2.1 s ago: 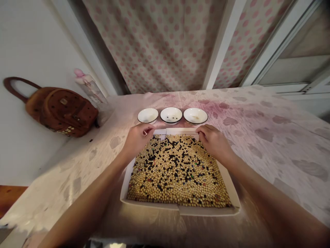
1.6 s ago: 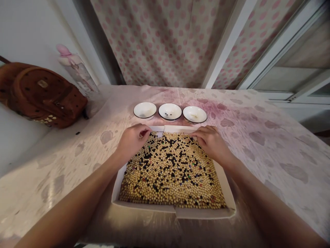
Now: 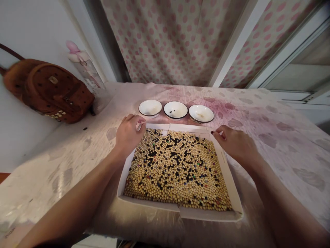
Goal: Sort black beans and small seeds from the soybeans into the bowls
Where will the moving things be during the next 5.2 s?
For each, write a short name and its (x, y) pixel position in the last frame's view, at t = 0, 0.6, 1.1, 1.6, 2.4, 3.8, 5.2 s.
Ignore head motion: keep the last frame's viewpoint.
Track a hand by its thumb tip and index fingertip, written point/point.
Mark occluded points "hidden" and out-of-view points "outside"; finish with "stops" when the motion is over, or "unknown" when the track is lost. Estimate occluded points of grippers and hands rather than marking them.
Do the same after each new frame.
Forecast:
white cardboard tray of mixed beans: (178, 165) (181, 168) (184, 171) (182, 172) (171, 165) stops
right hand: (215, 133)/(217, 136) (223, 132)/(217, 126) (228, 133)/(222, 127) (228, 134)/(220, 128) (209, 137)/(205, 140) (200, 137)/(198, 141) (205, 134)/(196, 135)

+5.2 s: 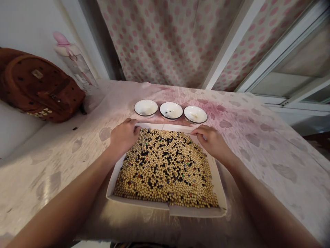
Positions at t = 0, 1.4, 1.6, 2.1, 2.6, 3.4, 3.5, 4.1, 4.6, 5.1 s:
right hand: (199, 134)/(191, 136) (195, 137)/(193, 141) (198, 131)/(196, 134) (205, 123)/(200, 122) (196, 136)/(187, 138) (195, 137)/(192, 140) (195, 137)/(193, 141) (205, 120)/(202, 119) (200, 135)/(191, 138) (199, 136)/(192, 138)

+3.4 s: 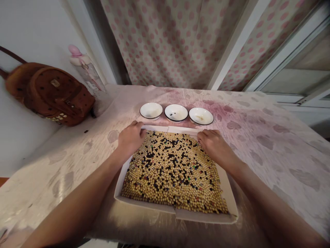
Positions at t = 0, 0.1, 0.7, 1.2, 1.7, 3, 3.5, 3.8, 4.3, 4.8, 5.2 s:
left hand: (144, 130)/(143, 127) (144, 130)/(143, 127) (144, 130)/(144, 127) (144, 130)/(143, 127) (144, 130)/(143, 127) (142, 128)/(144, 127) (145, 132)/(146, 127) (144, 133)/(146, 127) (147, 136)/(146, 126) unknown
right hand: (201, 139)/(198, 142) (201, 139)/(198, 143) (211, 122)/(207, 121) (206, 138)/(197, 140) (205, 138)/(198, 141) (202, 136)/(201, 139) (209, 125)/(206, 121) (210, 127)/(206, 123) (209, 129)/(206, 126) stops

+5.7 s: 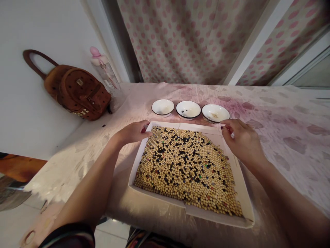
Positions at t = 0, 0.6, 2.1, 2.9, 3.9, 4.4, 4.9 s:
left hand: (152, 135)/(149, 132) (150, 131)/(149, 124) (178, 153)/(167, 131) (180, 153)/(172, 130) (189, 156)/(182, 135) (199, 160)/(191, 136) (196, 161)/(193, 136)
right hand: (225, 128)/(220, 125) (225, 128)/(220, 125) (221, 132)/(216, 128) (221, 131)/(216, 129) (220, 132)/(214, 130) (221, 133)/(213, 134) (222, 134)/(213, 135)

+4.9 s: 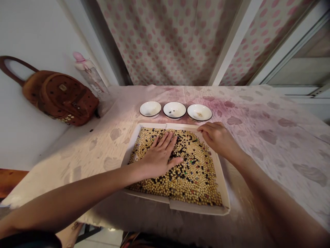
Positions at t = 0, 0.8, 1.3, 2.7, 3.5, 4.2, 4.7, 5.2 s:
left hand: (181, 158)/(179, 135) (172, 153)/(175, 138) (165, 144)/(170, 138) (147, 130)/(151, 129) (148, 131)/(151, 130) stops
right hand: (205, 131)/(197, 132) (201, 134)/(199, 139) (200, 134)/(199, 139) (207, 117)/(206, 117) (203, 131)/(195, 132) (202, 132)/(199, 136) (199, 132)/(198, 137) (197, 134)/(197, 138)

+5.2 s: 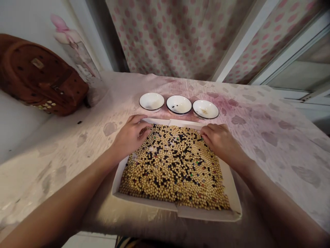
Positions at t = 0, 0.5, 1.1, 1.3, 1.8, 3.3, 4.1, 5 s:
right hand: (204, 133)/(202, 137) (207, 133)/(203, 137) (216, 114)/(211, 115) (218, 119)/(212, 120) (213, 132)/(206, 136) (205, 132)/(204, 138) (212, 118)/(210, 121) (210, 136)/(199, 135)

